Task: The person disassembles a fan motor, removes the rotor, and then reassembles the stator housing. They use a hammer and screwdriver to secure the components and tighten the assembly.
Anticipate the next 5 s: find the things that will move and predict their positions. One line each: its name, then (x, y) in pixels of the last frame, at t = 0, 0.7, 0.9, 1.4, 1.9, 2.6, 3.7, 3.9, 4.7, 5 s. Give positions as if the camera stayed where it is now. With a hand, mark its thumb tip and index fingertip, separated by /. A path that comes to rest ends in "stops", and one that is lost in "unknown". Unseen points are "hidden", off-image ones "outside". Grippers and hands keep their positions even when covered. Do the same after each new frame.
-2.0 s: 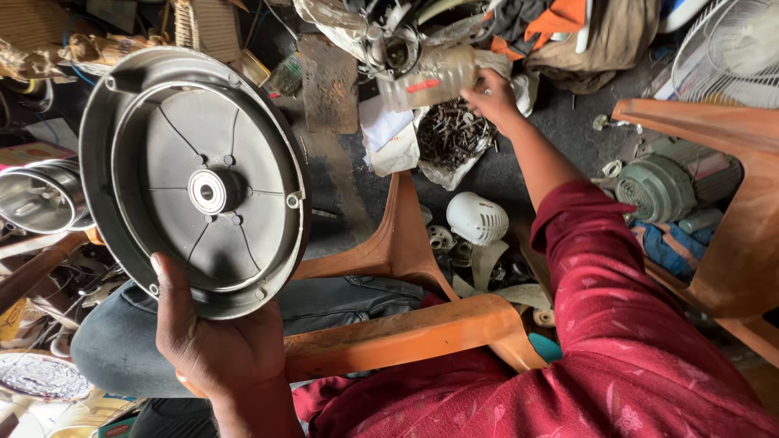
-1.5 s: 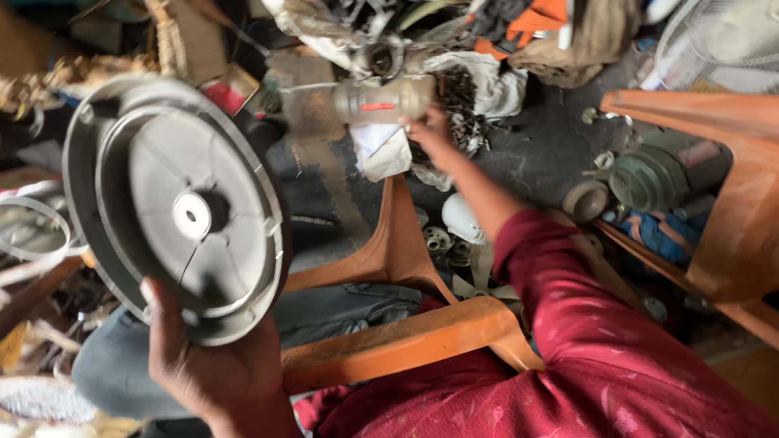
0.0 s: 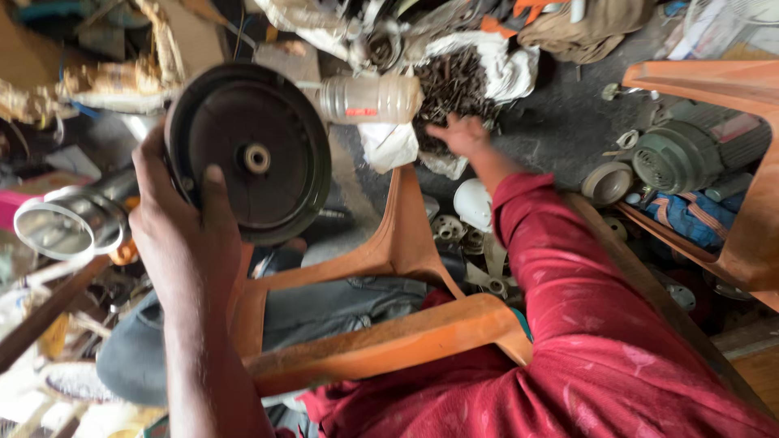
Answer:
round brown fan motor cover: (248, 155) (249, 154) (249, 151) (244, 150) (236, 147) (220, 155) outside outside outside outside
left hand: (208, 167)/(168, 116) (210, 174)/(170, 119) (210, 172)/(167, 119) (204, 170)/(167, 130) (194, 175)/(158, 129) (181, 178)/(133, 128) outside outside outside outside
right hand: (445, 136)/(434, 128) (451, 155)/(449, 120) (431, 172)/(423, 144) (457, 123)/(452, 95) (457, 90)/(457, 84) (448, 106)/(457, 91) outside outside outside outside

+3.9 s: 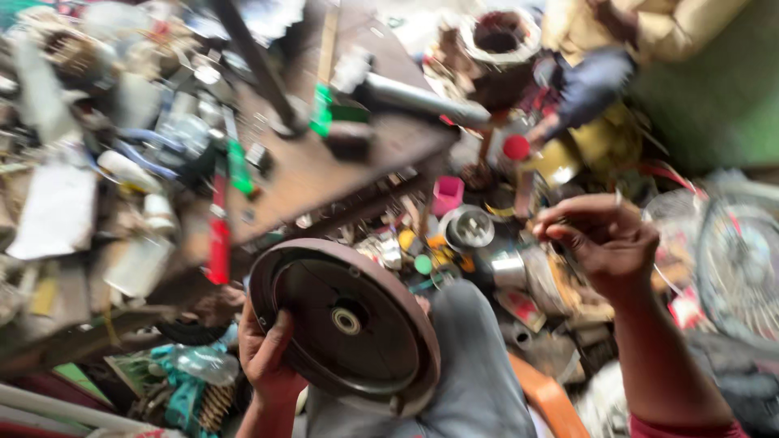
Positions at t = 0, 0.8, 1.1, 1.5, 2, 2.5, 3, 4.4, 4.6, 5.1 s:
round brown fan motor cover: (344, 326) outside outside outside outside (32, 12) (177, 64) (158, 2) (164, 9) (167, 16)
left hand: (281, 314)/(276, 274) outside outside outside outside outside (80, 178)/(43, 147) outside outside outside/(94, 2)
right hand: (554, 227)/(562, 212) outside outside outside outside (112, 6)/outside outside (219, 12)/(271, 74) (221, 11)/(282, 64) outside

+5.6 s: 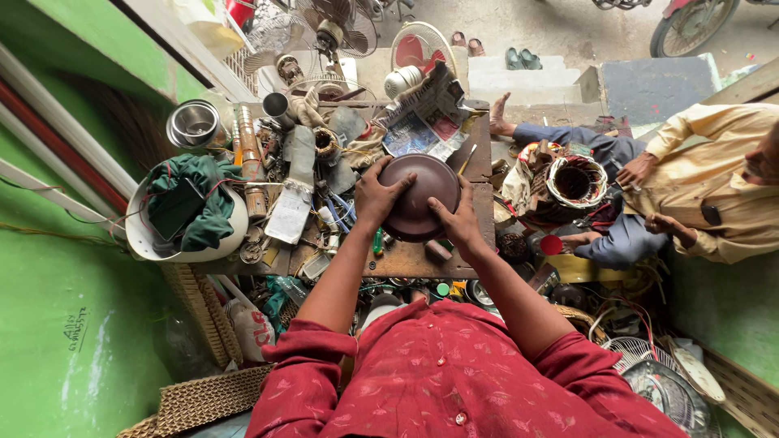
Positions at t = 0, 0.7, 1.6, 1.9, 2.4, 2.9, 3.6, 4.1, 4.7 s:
round brown fan motor cover: (419, 197) (421, 193) (417, 199) (417, 197) (418, 196) (418, 195) (420, 195) (417, 195) (373, 203)
hammer with grey metal handle: hidden (468, 221) (408, 203) (406, 204) (405, 212) (408, 211) (485, 222) (459, 222) (459, 222)
left hand: (415, 176)/(390, 156) (436, 229)/(401, 162) (434, 230)/(400, 163) (434, 228)/(400, 163) (433, 229)/(401, 163) (433, 229)/(401, 163) (430, 200)/(383, 152) (415, 189)/(383, 164) (305, 203)/(322, 161)
right hand: (431, 199)/(457, 173) (463, 236)/(473, 218) (426, 202)/(426, 170) (427, 197)/(428, 165) (429, 201)/(427, 168) (428, 210)/(429, 173) (483, 231)/(487, 206) (463, 202)/(467, 194) (411, 234)/(431, 204)

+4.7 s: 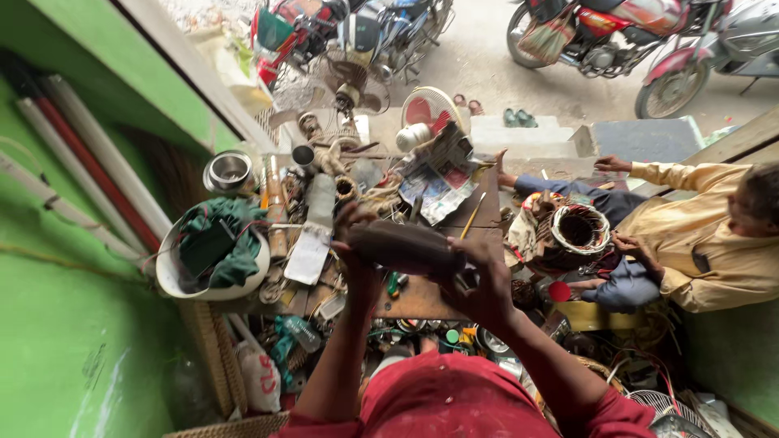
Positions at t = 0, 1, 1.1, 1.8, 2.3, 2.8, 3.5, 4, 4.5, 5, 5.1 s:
round brown fan motor cover: (404, 243) (424, 294) (427, 287) (412, 283) (403, 294) (416, 304) (409, 308) (406, 295) (402, 311) (412, 309) (416, 312)
fan motor housing with copper stator: (404, 252) (431, 300) (433, 293) (423, 285) (422, 295) (438, 300) (430, 300) (420, 285) (416, 301) (426, 300) (431, 303)
left hand: (347, 242)/(358, 206) (373, 250)/(426, 244) (380, 244)/(422, 230) (398, 283)/(409, 271) (362, 322)/(400, 291) (402, 315)/(416, 238) (376, 296)/(436, 271) (356, 262)/(417, 251) (348, 274)/(393, 250) (366, 295)/(405, 258) (374, 317)/(416, 269)
right hand: (438, 273)/(457, 245) (446, 308)/(453, 284) (441, 300)/(452, 276) (415, 320)/(441, 253) (428, 338)/(455, 256) (449, 357)/(472, 276) (439, 345)/(456, 273) (430, 290)/(426, 242) (431, 329)/(432, 267) (441, 328)/(446, 267) (460, 310)/(446, 261)

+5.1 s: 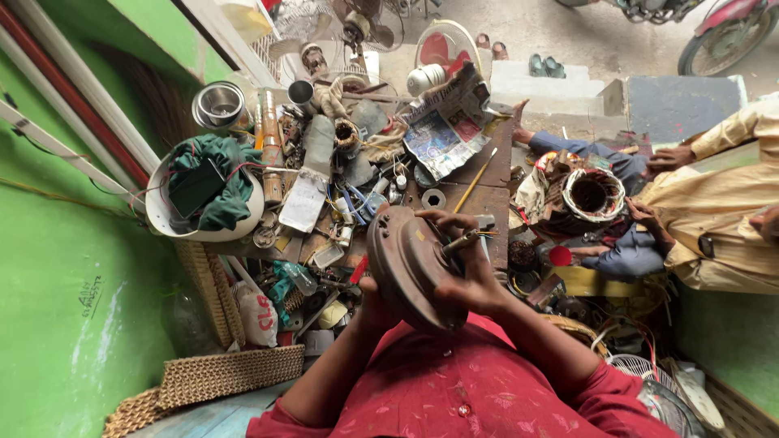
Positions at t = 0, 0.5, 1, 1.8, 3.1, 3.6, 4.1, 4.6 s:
round brown fan motor cover: (403, 274) (397, 274) (382, 276) (407, 272) (420, 229) (418, 230) (414, 245) (418, 249)
fan motor housing with copper stator: (420, 265) (414, 269) (385, 271) (411, 270) (420, 230) (418, 231) (415, 244) (419, 247)
metal pipe stand with round base: (433, 200) (433, 200) (433, 200) (460, 181) stops
left hand: (358, 276)/(409, 226) (347, 263)/(403, 234) (343, 268)/(369, 258) (388, 255)/(397, 250) (409, 209)/(407, 202) (412, 211)/(414, 200) (415, 244)/(421, 229) (418, 243)/(423, 238)
right hand: (449, 277)/(441, 222) (449, 264)/(430, 258) (409, 264)/(407, 251) (449, 187)/(456, 183) (459, 348)/(464, 345) (466, 324)/(473, 316) (530, 286)/(535, 288) (456, 192)/(465, 178)

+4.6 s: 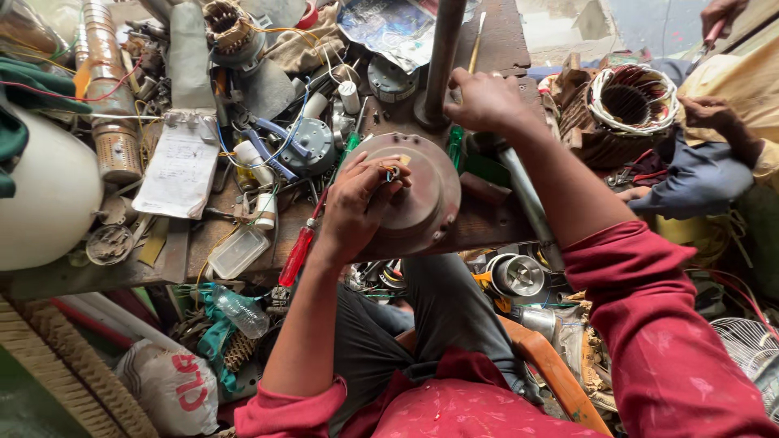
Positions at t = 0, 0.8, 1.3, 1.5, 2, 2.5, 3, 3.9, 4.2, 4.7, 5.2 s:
long yellow screwdriver with green handle: (466, 95) (534, 91) (542, 282) (546, 276) (546, 283) (547, 276) (547, 282) (528, 306) (516, 313) (525, 310) (534, 302)
left hand: (398, 185)/(404, 172) (405, 180)/(404, 179) (392, 161)/(399, 177) (394, 167)/(397, 182) (397, 179)/(400, 193) (397, 179)/(405, 184) (396, 175)/(401, 183) (424, 182)/(382, 122) (426, 176)/(358, 129) (421, 174)/(381, 122) (415, 167)/(379, 126)
right hand: (444, 104)/(454, 80) (536, 62)/(534, 43) (561, 304)/(536, 268) (560, 300)/(540, 264) (569, 297)/(536, 264) (550, 286)/(535, 259) (552, 292)/(538, 268) (533, 314)/(521, 284) (528, 322)/(509, 292) (530, 318)/(517, 288) (541, 316)/(521, 280)

